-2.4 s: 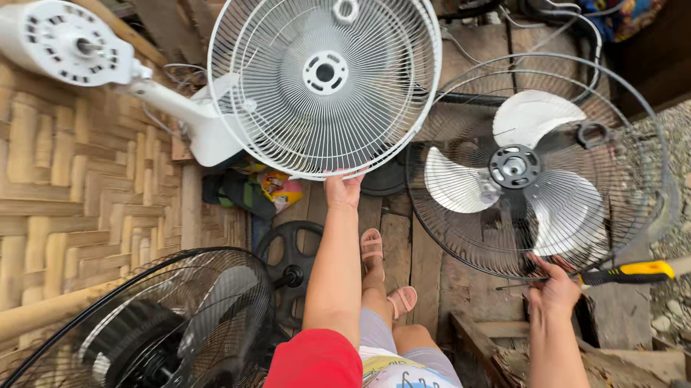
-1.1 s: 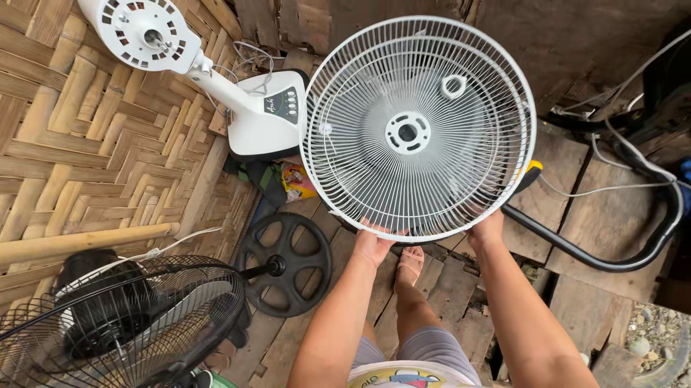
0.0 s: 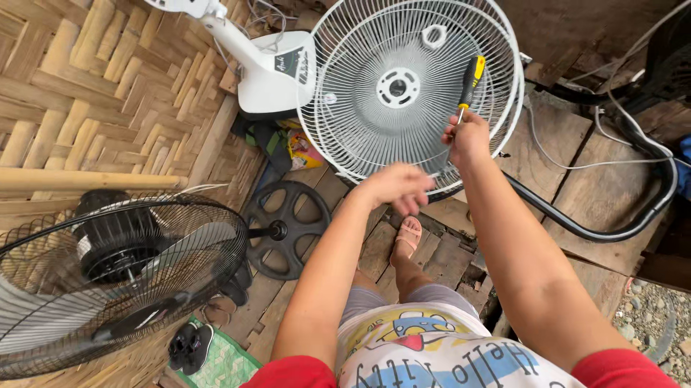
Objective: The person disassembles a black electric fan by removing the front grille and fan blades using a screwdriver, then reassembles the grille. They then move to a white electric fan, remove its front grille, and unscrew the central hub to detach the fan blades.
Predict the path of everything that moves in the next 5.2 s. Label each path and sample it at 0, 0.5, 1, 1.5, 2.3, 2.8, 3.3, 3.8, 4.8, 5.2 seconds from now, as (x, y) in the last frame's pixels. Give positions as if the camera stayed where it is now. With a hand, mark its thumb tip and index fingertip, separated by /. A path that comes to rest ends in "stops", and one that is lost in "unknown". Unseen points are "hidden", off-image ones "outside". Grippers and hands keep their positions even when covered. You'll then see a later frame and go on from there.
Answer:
white rear fan grille: (398, 88) (403, 80) (406, 80) (399, 78) (389, 81) (387, 89) (340, 1) outside outside outside
white plastic lock nut: (434, 37) (437, 25) (441, 25) (404, 11) (390, 11) (414, 15) (473, 28) (444, 102) (427, 111) (427, 111)
yellow and black screwdriver: (468, 93) (533, 56) (523, 88) (431, 100) stops
left hand: (423, 182)/(426, 185) (429, 179)/(445, 159) (426, 168)/(449, 151) (435, 177)/(445, 151) (302, 112)/(293, 96) (283, 110)/(277, 82) (235, 65)/(208, 35) (205, 61)/(171, 28) (144, 110)/(103, 82) (107, 113)/(61, 82)
right hand: (452, 125)/(452, 112) (497, 111)/(507, 92) (486, 129)/(493, 123) (495, 115)/(492, 107) (479, 102)/(499, 67) (406, 49)/(414, 6) (463, 37)/(489, 19) (444, 114)/(460, 87) (344, 34)/(341, 21) (320, 51)/(320, 34)

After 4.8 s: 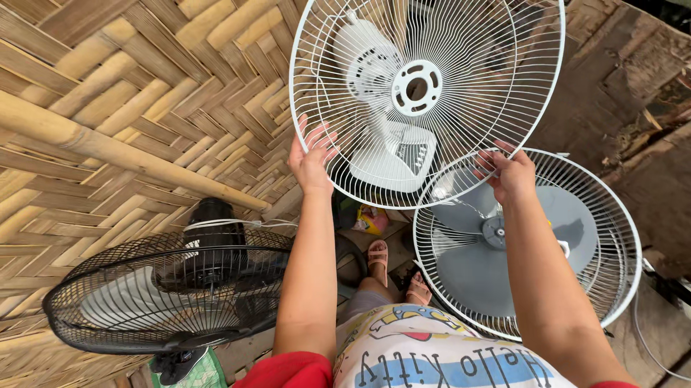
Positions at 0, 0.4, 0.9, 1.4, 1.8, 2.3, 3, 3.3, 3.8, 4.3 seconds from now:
white rear fan grille: (417, 88) (401, 84) (378, 89) (381, 76) (382, 75) (379, 70) (375, 69) (375, 73) (379, 68) (378, 67)
left hand: (323, 148)/(305, 116) (299, 141)/(281, 106) (274, 128)/(259, 90) (270, 76)/(262, 45) (273, 69)/(276, 59) (271, 72)/(274, 64) (267, 73)/(270, 62) (267, 71)/(269, 60) (268, 65)/(267, 57) (272, 55)/(270, 42)
right hand: (498, 154)/(498, 142) (471, 157)/(475, 144) (432, 169)/(438, 159) (409, 170)/(405, 171) (408, 168)/(406, 170) (417, 156)/(447, 142) (372, 132)/(389, 95) (371, 134)/(385, 99) (424, 144)/(425, 127) (538, 233)/(535, 234)

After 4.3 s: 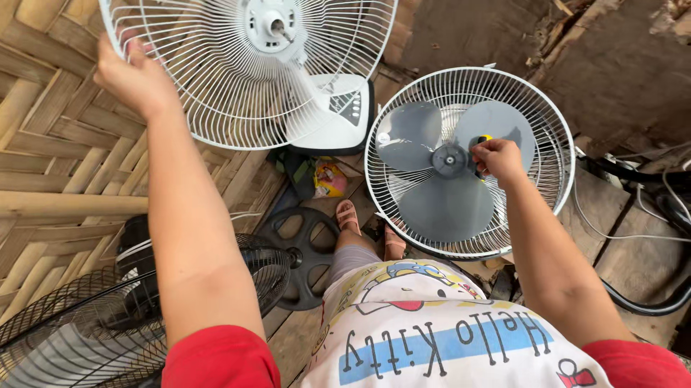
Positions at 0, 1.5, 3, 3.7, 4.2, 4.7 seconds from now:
white rear fan grille: (268, 26) (250, 22) (265, 17) (267, 11) (274, 12) (277, 12)
white plastic lock nut: hidden (242, 28) (255, 20) (271, 21) (271, 37) (272, 35)
left hand: (136, 43)/(126, 28) (144, 63)/(132, 41) (268, 70)/(266, 47) (264, 51)/(263, 32) (264, 53)/(264, 46) (255, 57)/(255, 55)
right hand: (478, 151)/(476, 152) (276, 44)/(258, 4) (279, 41)/(263, 10) (287, 45)/(292, 11) (277, 61)/(295, 32) (277, 59)/(293, 28)

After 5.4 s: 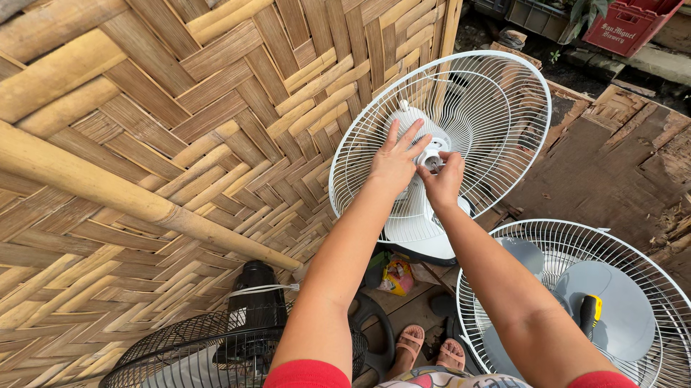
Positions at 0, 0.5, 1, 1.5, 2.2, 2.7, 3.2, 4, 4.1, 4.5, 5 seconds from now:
left hand: (406, 170)/(406, 164) (404, 171)/(408, 166) (402, 169)/(408, 163) (407, 171)/(409, 167) (402, 173)/(403, 174) (404, 173)/(402, 172) (396, 182)/(414, 168) stops
right hand: (418, 169)/(442, 157) (417, 161)/(452, 150) (427, 152)/(439, 164) (420, 168)/(441, 157) (437, 147)/(433, 172) (430, 152)/(435, 160) (418, 173)/(445, 155) (432, 149)/(431, 164) (437, 149)/(428, 166) (440, 149)/(427, 166) (425, 158)/(438, 158)

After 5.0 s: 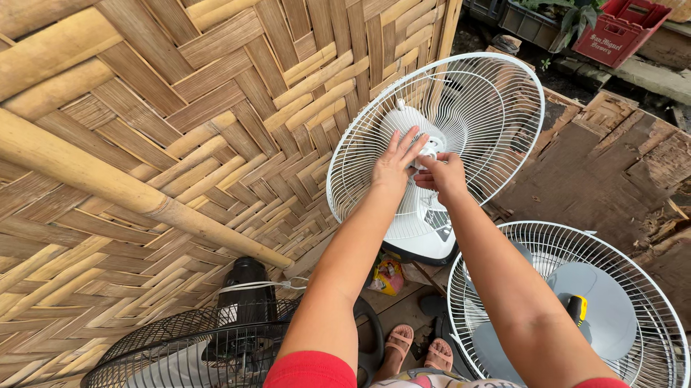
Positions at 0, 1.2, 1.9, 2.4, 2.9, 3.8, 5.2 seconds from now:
right hand: (422, 156)/(435, 157) (417, 162)/(439, 160) (416, 162)/(438, 161) (415, 163)/(442, 162) (419, 162)/(440, 156) (429, 152)/(431, 161) (433, 147)/(445, 149)

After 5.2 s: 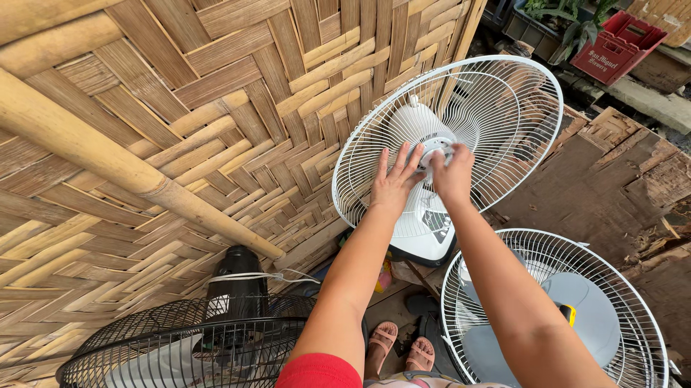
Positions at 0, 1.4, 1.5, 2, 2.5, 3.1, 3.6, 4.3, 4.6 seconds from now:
right hand: (440, 146)/(451, 149) (429, 155)/(449, 146) (423, 166)/(440, 148) (426, 161)/(445, 143) (426, 160)/(449, 142) (424, 168)/(444, 148) (421, 169)/(446, 149) (423, 157)/(444, 155) (419, 168)/(446, 153)

